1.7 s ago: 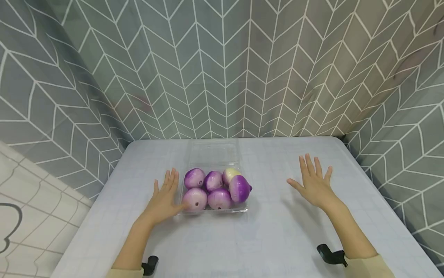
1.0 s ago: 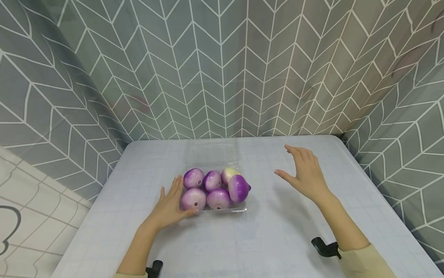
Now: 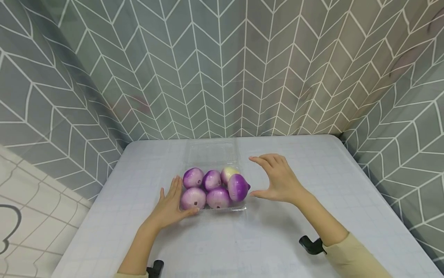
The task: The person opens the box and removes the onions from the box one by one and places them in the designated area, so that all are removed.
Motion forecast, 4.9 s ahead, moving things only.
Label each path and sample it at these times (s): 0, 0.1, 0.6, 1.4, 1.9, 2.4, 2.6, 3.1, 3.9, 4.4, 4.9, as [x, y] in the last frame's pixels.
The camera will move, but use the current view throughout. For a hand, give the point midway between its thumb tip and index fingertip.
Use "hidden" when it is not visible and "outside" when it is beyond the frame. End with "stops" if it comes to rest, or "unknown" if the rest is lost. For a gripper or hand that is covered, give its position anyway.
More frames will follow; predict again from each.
deep purple onion: [238, 188] [238, 188] [238, 188] [238, 187] [240, 186] [246, 182] [250, 179] [264, 169] [278, 160] [280, 160] [276, 163]
right hand: [250, 178] [247, 180] [237, 187] [235, 191] [237, 190] [243, 186] [248, 182] [263, 171] [277, 162] [279, 162] [275, 165]

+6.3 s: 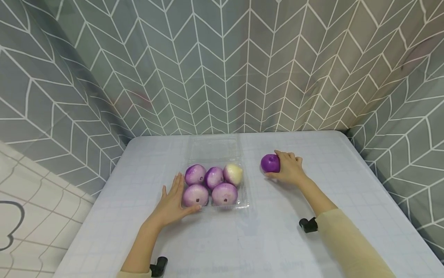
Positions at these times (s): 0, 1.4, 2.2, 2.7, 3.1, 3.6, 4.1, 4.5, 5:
right hand: [270, 164] [268, 157] [249, 160] [240, 165] [232, 171] [229, 174] stops

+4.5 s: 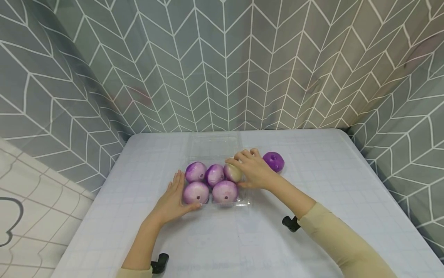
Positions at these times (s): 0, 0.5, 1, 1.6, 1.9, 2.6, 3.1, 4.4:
purple onion with yellowish underside: [234, 172] [234, 171] [234, 170] [235, 163] [235, 161] [244, 161] [259, 157] [291, 153]
right hand: [230, 175] [231, 173] [232, 172] [231, 166] [233, 164] [242, 164] [257, 159] [291, 154]

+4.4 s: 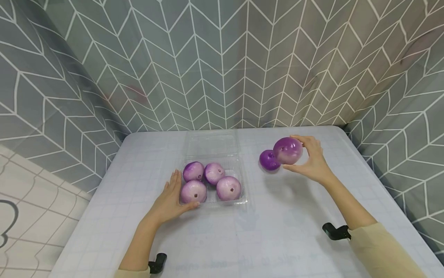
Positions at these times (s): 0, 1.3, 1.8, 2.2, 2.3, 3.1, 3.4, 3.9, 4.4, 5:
purple onion with yellowish underside: [288, 151] [296, 160] [293, 161] [296, 161] [295, 161] [305, 166] [298, 162] [294, 161] stops
right hand: [288, 152] [296, 160] [294, 161] [295, 160] [296, 160] [300, 163] [296, 160] [294, 160] [301, 159] [290, 160]

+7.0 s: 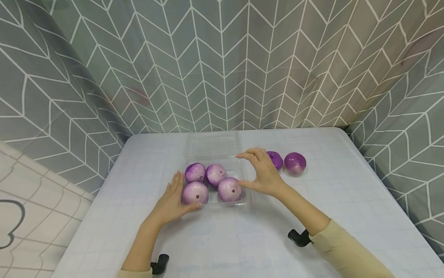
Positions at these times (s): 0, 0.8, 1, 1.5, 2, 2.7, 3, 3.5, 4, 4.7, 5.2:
pale pinkish-purple onion: [230, 189] [230, 189] [230, 189] [230, 189] [230, 189] [232, 181] [237, 178] [249, 173] [262, 170] [282, 167] [297, 165]
right hand: [236, 172] [227, 183] [227, 188] [227, 191] [227, 191] [229, 183] [234, 180] [246, 175] [260, 172] [279, 169] [296, 168]

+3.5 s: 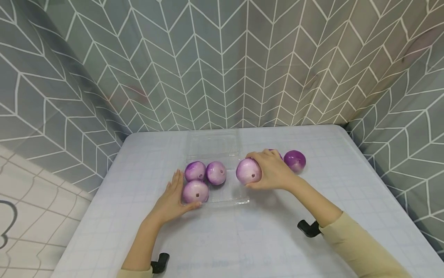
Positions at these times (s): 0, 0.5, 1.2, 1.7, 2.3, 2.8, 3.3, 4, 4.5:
pale pinkish-purple onion: [249, 171] [262, 169] [281, 165] [297, 164] [313, 163] [321, 165] stops
right hand: [246, 174] [259, 171] [279, 168] [296, 167] [310, 164] [321, 165] [320, 166] [317, 163] [318, 161]

